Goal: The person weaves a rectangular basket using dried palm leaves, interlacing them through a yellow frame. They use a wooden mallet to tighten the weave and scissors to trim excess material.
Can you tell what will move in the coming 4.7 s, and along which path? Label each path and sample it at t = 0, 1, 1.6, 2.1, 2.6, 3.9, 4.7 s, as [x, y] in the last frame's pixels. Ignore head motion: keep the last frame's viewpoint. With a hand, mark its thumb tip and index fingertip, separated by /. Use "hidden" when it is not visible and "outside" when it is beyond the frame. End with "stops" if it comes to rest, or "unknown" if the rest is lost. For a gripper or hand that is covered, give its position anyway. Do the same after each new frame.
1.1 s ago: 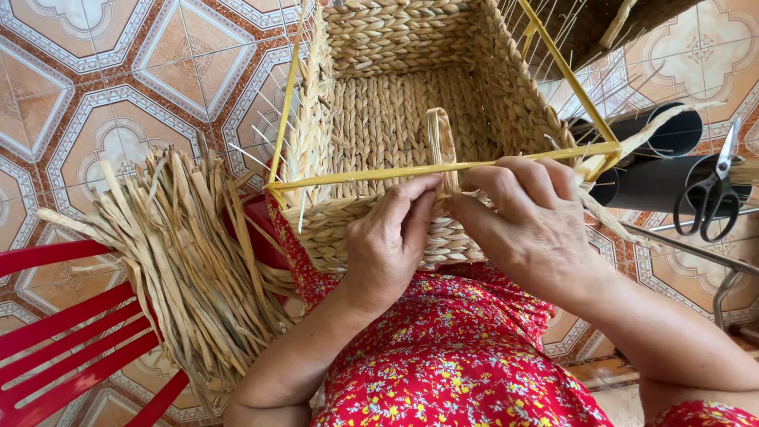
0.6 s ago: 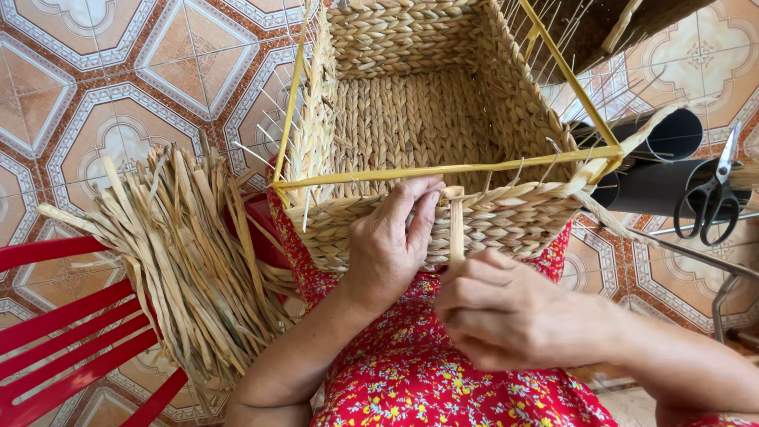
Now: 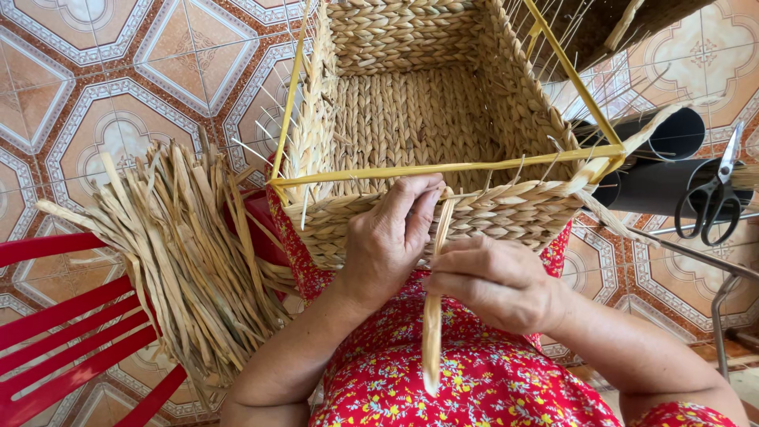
dried palm leaf strand: [435, 288] [425, 162] [440, 198] [448, 106] [436, 131] [430, 158] [429, 164]
left hand: [435, 196]/[432, 178] [430, 220]/[443, 196] [434, 206]/[430, 194] [434, 220]/[446, 212] [433, 223]/[457, 204] [435, 223]/[459, 206] [451, 215]/[446, 202]
right hand: [447, 274]/[438, 271] [444, 142]/[444, 131] [436, 165]/[432, 168] [441, 62]/[447, 61] [440, 119]/[445, 133] [433, 184]/[443, 184] [446, 191]/[447, 180]

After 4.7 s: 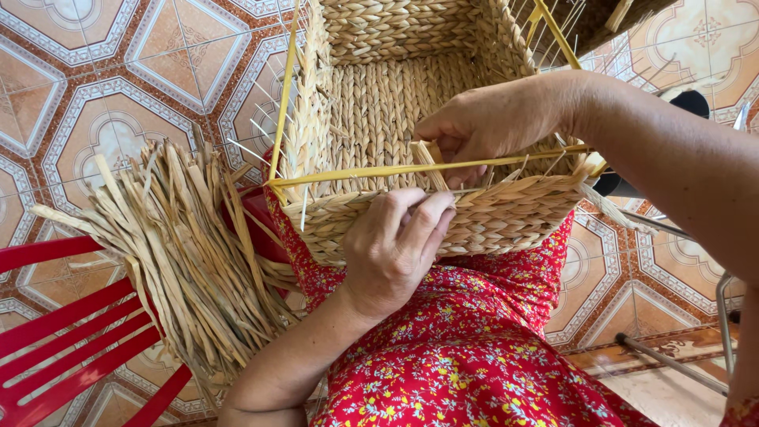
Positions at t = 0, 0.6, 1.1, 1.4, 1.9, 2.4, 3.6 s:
dried palm leaf strand: [426, 158] [442, 161] [485, 219] [525, 237] [483, 136] [457, 198] [445, 120]
left hand: [449, 209]/[444, 196] [438, 205]/[439, 181] [435, 204]/[439, 180] [432, 202]/[441, 185] [433, 206]/[454, 178] [430, 196]/[439, 173] [438, 190]/[431, 176]
right hand: [443, 185]/[445, 173] [477, 233]/[473, 204] [542, 254]/[548, 265] [636, 277]/[635, 272] [551, 175]/[561, 130] [480, 242]/[468, 196] [442, 121]/[441, 116]

